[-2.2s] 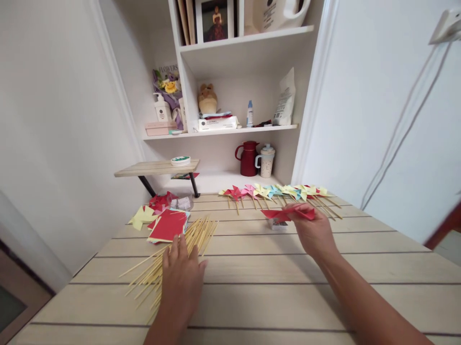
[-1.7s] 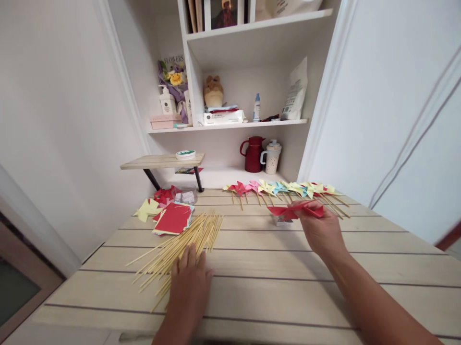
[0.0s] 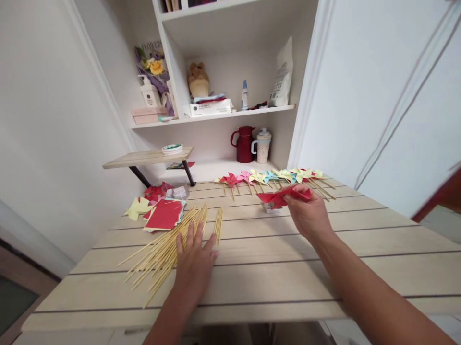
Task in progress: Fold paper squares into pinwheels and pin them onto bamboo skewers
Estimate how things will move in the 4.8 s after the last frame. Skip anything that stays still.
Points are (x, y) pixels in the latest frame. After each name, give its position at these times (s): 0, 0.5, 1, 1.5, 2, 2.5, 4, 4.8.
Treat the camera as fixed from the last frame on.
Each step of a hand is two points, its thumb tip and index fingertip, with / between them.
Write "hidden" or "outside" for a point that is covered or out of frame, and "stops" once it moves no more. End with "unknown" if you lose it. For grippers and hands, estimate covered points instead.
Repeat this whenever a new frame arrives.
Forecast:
left hand: (212, 251)/(215, 238) (215, 249)/(218, 246) (207, 261)/(216, 239) (209, 270)/(210, 255) (214, 255)/(218, 243) (210, 262)/(212, 244) (224, 264)/(229, 239) (231, 246)/(227, 229)

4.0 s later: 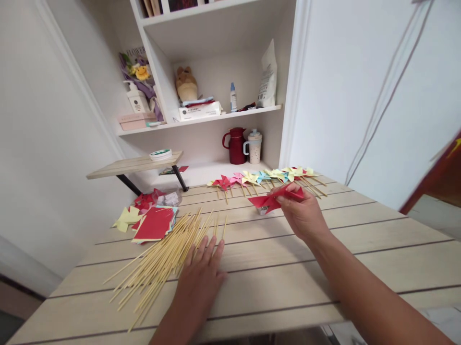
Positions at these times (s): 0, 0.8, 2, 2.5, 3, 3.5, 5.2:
red paper pinwheel: (275, 197) (278, 197) (256, 203) (254, 200) (251, 202) (255, 201) (258, 201)
short bamboo skewer: (224, 228) (224, 228) (239, 225) (234, 234) (236, 234) (236, 239) (219, 226)
left hand: (219, 272)/(223, 245) (225, 252)/(221, 234) (230, 225)/(232, 229) (231, 219)/(228, 226) (235, 231)/(235, 237) (232, 233)/(241, 223) (224, 239)/(231, 233)
right hand: (275, 197)/(285, 195) (277, 196)/(287, 195) (259, 200)/(260, 198) (257, 198)/(259, 197) (253, 201)/(255, 201) (257, 198)/(258, 198) (259, 199)/(262, 197)

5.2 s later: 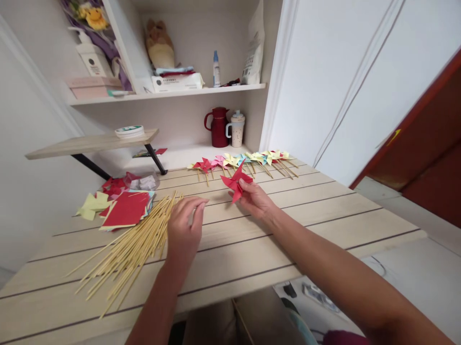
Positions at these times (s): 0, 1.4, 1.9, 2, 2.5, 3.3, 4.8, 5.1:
red paper pinwheel: (236, 182) (244, 180) (243, 182) (232, 192) (231, 202) (230, 200) (227, 192) (223, 195)
short bamboo skewer: (197, 207) hidden (196, 203) (201, 209) (205, 201) (201, 194) (198, 196) (201, 200)
left hand: (202, 220)/(209, 214) (186, 260)/(200, 274) (197, 188)/(202, 193) (204, 191)/(208, 194) (212, 194)/(214, 200) (206, 192)/(208, 201) (205, 188)/(207, 191) (223, 198)/(216, 196)
right hand: (238, 180)/(240, 178) (246, 177)/(246, 176) (244, 179)/(243, 179) (238, 183)/(238, 184) (232, 198)/(234, 196) (238, 196)/(227, 193) (228, 187)/(233, 186) (225, 191)/(229, 190)

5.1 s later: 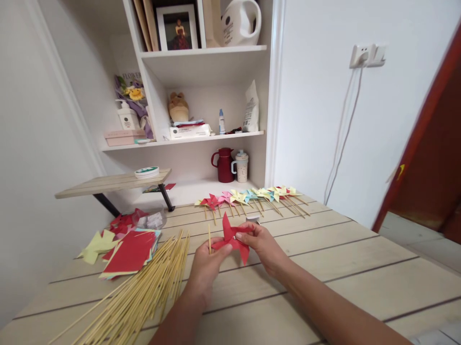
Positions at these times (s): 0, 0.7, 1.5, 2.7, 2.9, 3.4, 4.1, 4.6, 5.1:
red paper pinwheel: (233, 239) (231, 238) (244, 244) (244, 265) (244, 266) (245, 261) stops
short bamboo skewer: (210, 244) (207, 245) (187, 231) (230, 249) (234, 250) (234, 249) (235, 248) (238, 250) (239, 253)
left hand: (233, 243)/(226, 239) (228, 241)/(223, 242) (191, 228)/(192, 220) (233, 249)/(237, 256) (234, 250)/(240, 255) (227, 260)/(242, 260) (224, 255)/(239, 250) (225, 256)/(240, 253) (227, 256)/(235, 254)
right hand: (235, 234)/(239, 233) (233, 245)/(235, 234) (254, 239)/(243, 242) (251, 256)/(241, 256) (251, 255)/(242, 255) (253, 251)/(244, 253) (252, 251)/(246, 252) (253, 251)/(246, 253) (252, 251)/(255, 241)

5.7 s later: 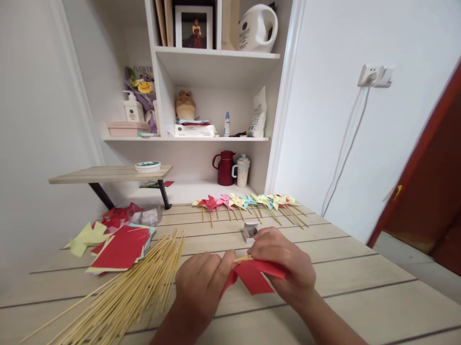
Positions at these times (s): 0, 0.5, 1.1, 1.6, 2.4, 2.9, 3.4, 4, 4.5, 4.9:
red paper pinwheel: (251, 273) (256, 262) (244, 235) (235, 249) (246, 264) (249, 268) (245, 266) (252, 273) (252, 278) (255, 240)
short bamboo skewer: (238, 260) (237, 252) (214, 231) (218, 241) (228, 251) (227, 273) (225, 270) (231, 274) (231, 272) (206, 232)
left hand: (228, 264)/(233, 253) (226, 256)/(233, 251) (220, 235)/(214, 227) (241, 250)/(231, 243) (227, 257)/(228, 247) (229, 265)/(240, 261) (221, 261)/(237, 256) (231, 266)/(240, 258) (235, 267)/(243, 260) (216, 232)/(213, 227)
right hand: (256, 264)/(253, 259) (259, 253)/(256, 250) (245, 234)/(251, 232) (239, 244)/(245, 243) (249, 254)/(250, 255) (246, 259)/(247, 254) (243, 273)/(246, 253) (249, 267)/(243, 259) (252, 265)/(243, 261) (252, 234)/(255, 234)

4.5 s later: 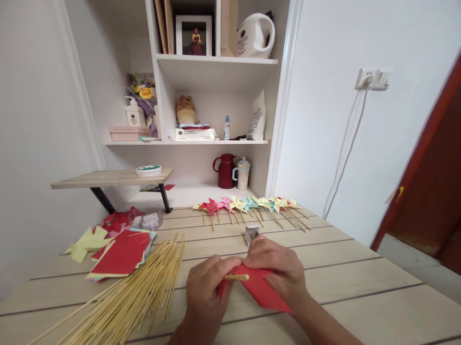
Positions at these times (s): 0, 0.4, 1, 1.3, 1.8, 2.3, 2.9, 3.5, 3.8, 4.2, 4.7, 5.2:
red paper pinwheel: (254, 283) (256, 244) (259, 234) (259, 239) (252, 233) (256, 224) (256, 224) (253, 228) (250, 265) (254, 274) stops
short bamboo skewer: (233, 277) (207, 236) (207, 246) (209, 245) (224, 259) (241, 281) (234, 288) (231, 258) (208, 237) (226, 252) (241, 258) (241, 259)
left hand: (237, 272)/(244, 264) (217, 236)/(214, 231) (205, 235)/(204, 232) (206, 235)/(206, 232) (239, 257)/(248, 265) (237, 278)/(257, 278) (229, 282)/(246, 261) (233, 259)/(235, 266) (211, 239)/(212, 240) (226, 252)/(228, 256) (238, 260)/(242, 264) (235, 260)/(242, 270)
right hand: (254, 269)/(244, 265) (253, 238)/(256, 238) (257, 234)/(258, 227) (257, 239)/(254, 235) (250, 233)/(247, 228) (254, 226)/(256, 221) (255, 226)/(255, 225) (253, 227)/(253, 224) (251, 252)/(246, 253) (256, 260)/(252, 259) (255, 264)/(252, 263) (257, 261)/(253, 262)

